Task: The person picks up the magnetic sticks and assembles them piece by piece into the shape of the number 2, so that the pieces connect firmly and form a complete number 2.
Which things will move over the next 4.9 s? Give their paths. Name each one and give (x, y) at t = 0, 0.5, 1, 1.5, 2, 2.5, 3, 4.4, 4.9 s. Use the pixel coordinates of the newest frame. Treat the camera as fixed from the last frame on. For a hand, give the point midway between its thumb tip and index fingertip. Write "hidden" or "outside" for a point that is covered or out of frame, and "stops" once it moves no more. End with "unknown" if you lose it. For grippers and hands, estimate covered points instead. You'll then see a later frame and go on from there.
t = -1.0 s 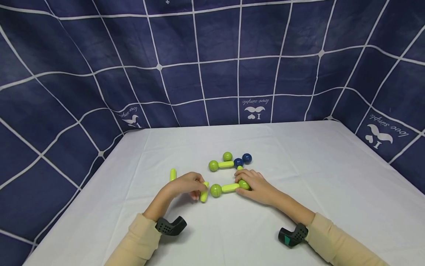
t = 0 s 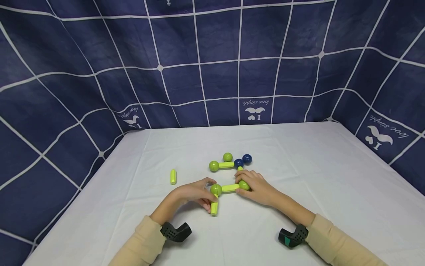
dark blue magnetic ball: (247, 159) (247, 159) (247, 159) (246, 158) (251, 161) (231, 186) (222, 220) stops
left hand: (214, 194) (219, 194) (224, 192) (224, 191) stops
right hand: (233, 190) (233, 190) (233, 187) (244, 160) (245, 162) (224, 189) (215, 228) (212, 218) (228, 194)

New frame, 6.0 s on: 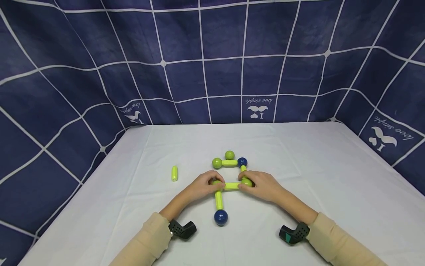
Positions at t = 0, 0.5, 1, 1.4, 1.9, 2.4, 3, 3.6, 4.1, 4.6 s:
lime green magnetic stick: (175, 173) hidden hidden hidden (178, 167) (195, 168) (233, 195) (237, 204) (239, 210) (239, 210)
left hand: (222, 186) (189, 178) (167, 175) (167, 172) (174, 170) (198, 170) (234, 198) (240, 207) (242, 213) (243, 212)

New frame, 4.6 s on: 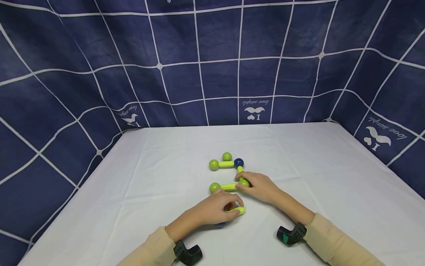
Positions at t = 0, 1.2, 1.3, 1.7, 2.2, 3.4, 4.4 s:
dark blue magnetic ball: (220, 225) (224, 214) (224, 213) (225, 213) (225, 214) (224, 214) (221, 220)
lime green magnetic ball: (227, 157) (227, 157) (227, 157) (226, 156) (235, 155) (254, 213) (254, 215)
left hand: (240, 214) (236, 223) (236, 223) (236, 223) (237, 223) (234, 222) (222, 227)
right hand: (233, 185) (227, 150) (224, 149) (220, 157) (229, 153) (248, 216) (241, 187)

